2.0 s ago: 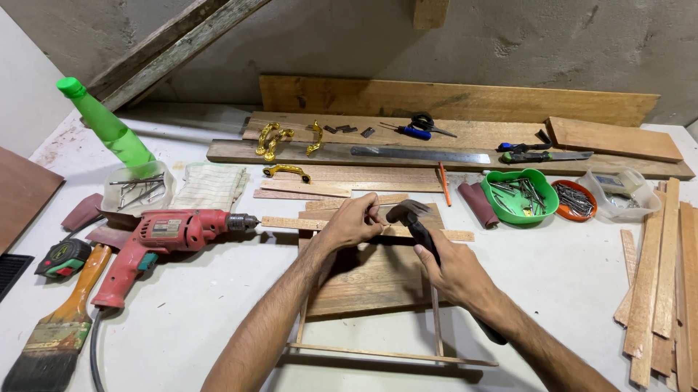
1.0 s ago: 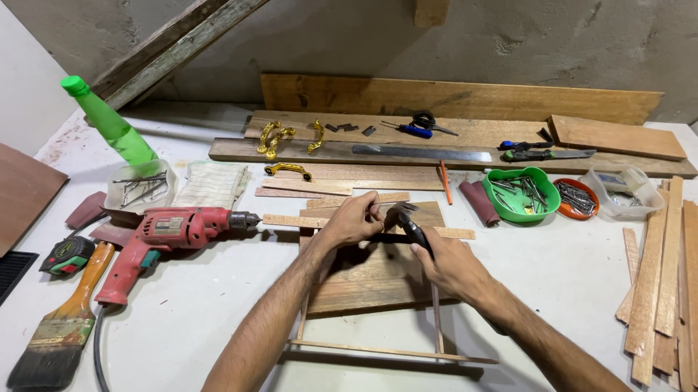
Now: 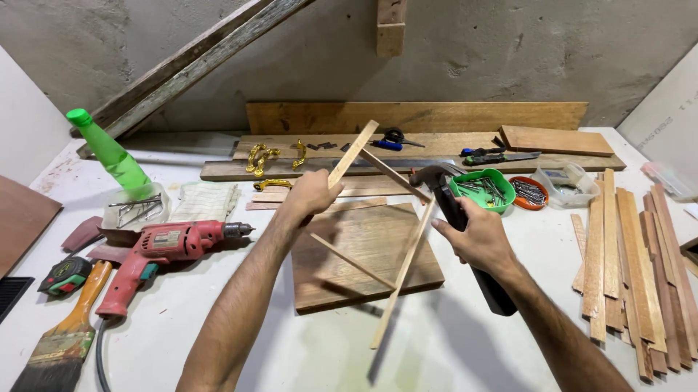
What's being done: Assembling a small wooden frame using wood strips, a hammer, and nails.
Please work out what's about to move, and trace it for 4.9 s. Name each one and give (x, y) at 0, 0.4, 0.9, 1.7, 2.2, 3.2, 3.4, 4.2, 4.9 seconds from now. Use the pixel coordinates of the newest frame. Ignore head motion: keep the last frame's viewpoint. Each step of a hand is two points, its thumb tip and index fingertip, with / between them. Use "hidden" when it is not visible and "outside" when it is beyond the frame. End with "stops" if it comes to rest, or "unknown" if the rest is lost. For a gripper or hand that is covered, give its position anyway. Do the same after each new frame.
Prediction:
claw hammer with black handle: (467, 236) (435, 255) (429, 252) (453, 245) (485, 265) (472, 272) stops
small wooden frame: (371, 223) (343, 247) (349, 250) (348, 250) (345, 248) (325, 253) stops
pinkish wood strip: hidden hidden hidden hidden hidden (372, 179) (363, 179) (347, 181) (347, 181)
pair of long wood strips: (365, 182) (365, 182) (365, 182) (365, 182) (365, 182) (365, 182) (365, 182) (342, 169) (338, 173)
left hand: (341, 185)/(327, 191) (300, 221)/(297, 236) (302, 244)/(294, 242) (341, 233)/(331, 217) (395, 247)/(394, 237) (355, 185)/(360, 178) (349, 180)/(354, 178) (327, 176)/(331, 160) (315, 181)/(319, 174)
right hand: (433, 222)/(447, 211) (403, 249)/(420, 249) (398, 253)/(410, 240) (431, 235)/(442, 224) (462, 257)/(470, 241) (397, 190)/(390, 182) (383, 188)/(381, 182) (384, 179)/(378, 168) (382, 177)/(379, 171)

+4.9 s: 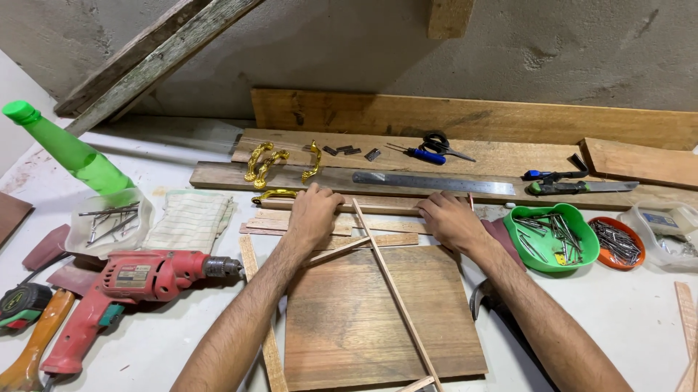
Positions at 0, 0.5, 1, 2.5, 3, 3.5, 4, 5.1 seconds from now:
small wooden frame: (333, 332) (333, 332) (333, 332) (339, 339) (343, 341) (353, 357) (367, 369) (351, 353)
pinkish wood strip: (376, 224) (376, 224) (376, 224) (463, 225) (407, 280) (382, 311) (387, 308) (371, 286)
left hand: (334, 211)/(340, 201) (340, 215)/(336, 215) (342, 215)/(334, 213) (343, 253)/(343, 249) (346, 260)/(343, 247) (318, 284)/(315, 276) (379, 297)/(392, 280) (369, 286)/(373, 272)
right hand: (423, 216)/(420, 206) (430, 210)/(425, 201) (433, 213)/(433, 203) (558, 248)/(551, 235) (473, 341)/(474, 315) (457, 350)/(461, 324) (475, 359)/(476, 332) (497, 306)/(502, 289)

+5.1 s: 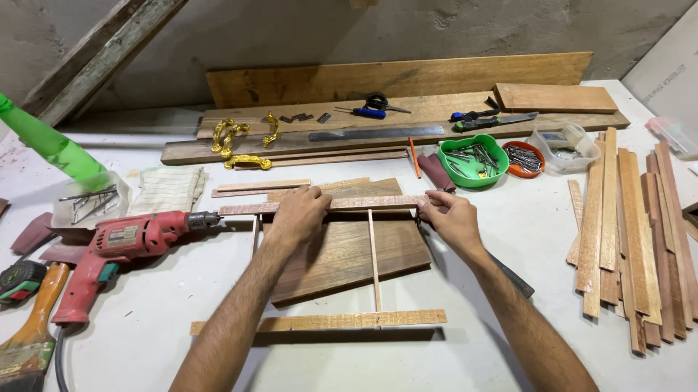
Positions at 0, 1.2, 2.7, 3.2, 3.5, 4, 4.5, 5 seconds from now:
left hand: (323, 212)/(326, 201) (321, 215)/(323, 211) (358, 211)/(363, 211) (352, 217)/(359, 213) (347, 214)/(354, 217) (348, 212)/(351, 213) (348, 208)/(353, 212) (349, 209)/(352, 206)
right hand: (421, 204)/(426, 193) (428, 204)/(423, 206) (425, 211)/(420, 213) (424, 211)/(421, 213) (423, 211)/(419, 212) (417, 212)/(418, 211) (415, 213)/(420, 211) (379, 219)/(371, 211)

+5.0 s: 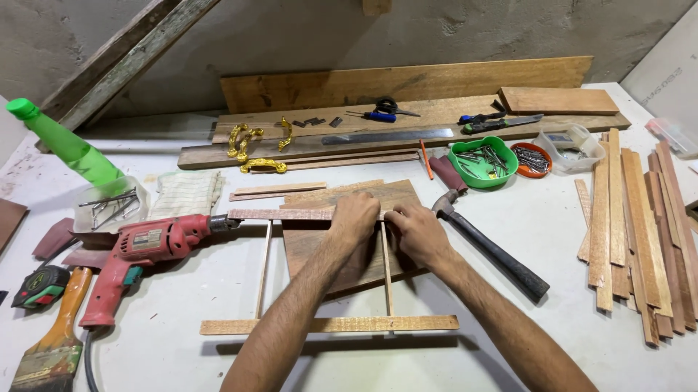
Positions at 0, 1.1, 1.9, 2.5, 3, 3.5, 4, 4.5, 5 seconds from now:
claw hammer with black handle: (489, 246) (489, 246) (489, 246) (489, 246) (489, 246) (493, 245) (499, 245) (466, 246) (461, 249)
pinkish wood strip: (327, 215) (329, 213) (343, 211) (343, 211) (343, 211) (343, 211) (340, 215) (333, 218) (333, 217)
left hand: (365, 215)/(367, 212) (396, 207)/(408, 191) (538, 159)/(536, 157) (533, 144)/(534, 139) (543, 164)/(558, 157) (448, 190)/(446, 185) (400, 212)/(400, 207) (394, 216)/(394, 212) (391, 218)/(393, 215)
right hand: (397, 225)/(389, 217) (406, 221)/(404, 201) (549, 157)/(545, 153) (545, 149)/(541, 144) (551, 166)/(554, 159) (470, 234)/(478, 217) (469, 211)/(479, 221) (442, 214)/(441, 218) (438, 215)/(439, 216)

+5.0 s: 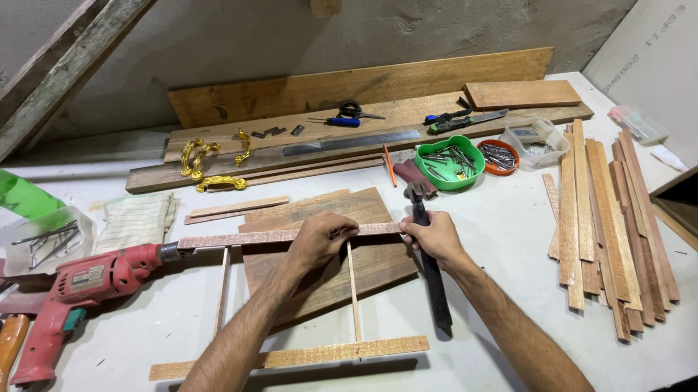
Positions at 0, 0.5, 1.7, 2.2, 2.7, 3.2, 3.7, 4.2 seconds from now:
claw hammer with black handle: (430, 258) (429, 255) (428, 256) (429, 255) (431, 254) (391, 244) (390, 244) (399, 244)
left hand: (353, 232)/(355, 228) (353, 237)/(354, 234) (329, 228)/(322, 229) (338, 236)/(333, 225) (345, 230)/(344, 229) (334, 228)/(345, 226) (332, 240)/(340, 226) (340, 245)/(348, 231)
right hand: (402, 225)/(404, 225) (403, 225)/(402, 228) (401, 225)/(404, 233) (403, 224)/(406, 232) (401, 227)/(406, 234) (365, 241)/(366, 226) (365, 234)/(370, 230) (359, 231)/(374, 227)

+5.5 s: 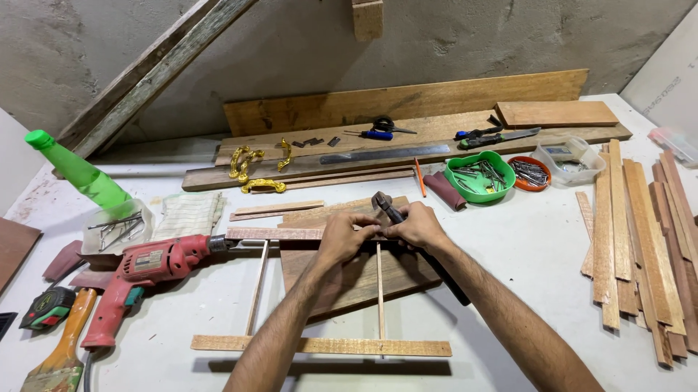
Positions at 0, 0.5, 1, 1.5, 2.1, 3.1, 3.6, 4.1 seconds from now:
claw hammer with black handle: (423, 249) (423, 248) (422, 249) (423, 249) (447, 260) (448, 270) (422, 246) (425, 246)
right hand: (386, 233)/(392, 231) (385, 232)/(393, 229) (386, 233)/(392, 230) (386, 234)/(391, 229) (401, 238)/(405, 229) (400, 248)/(409, 249) (390, 228)/(399, 221) (390, 230)/(398, 221)

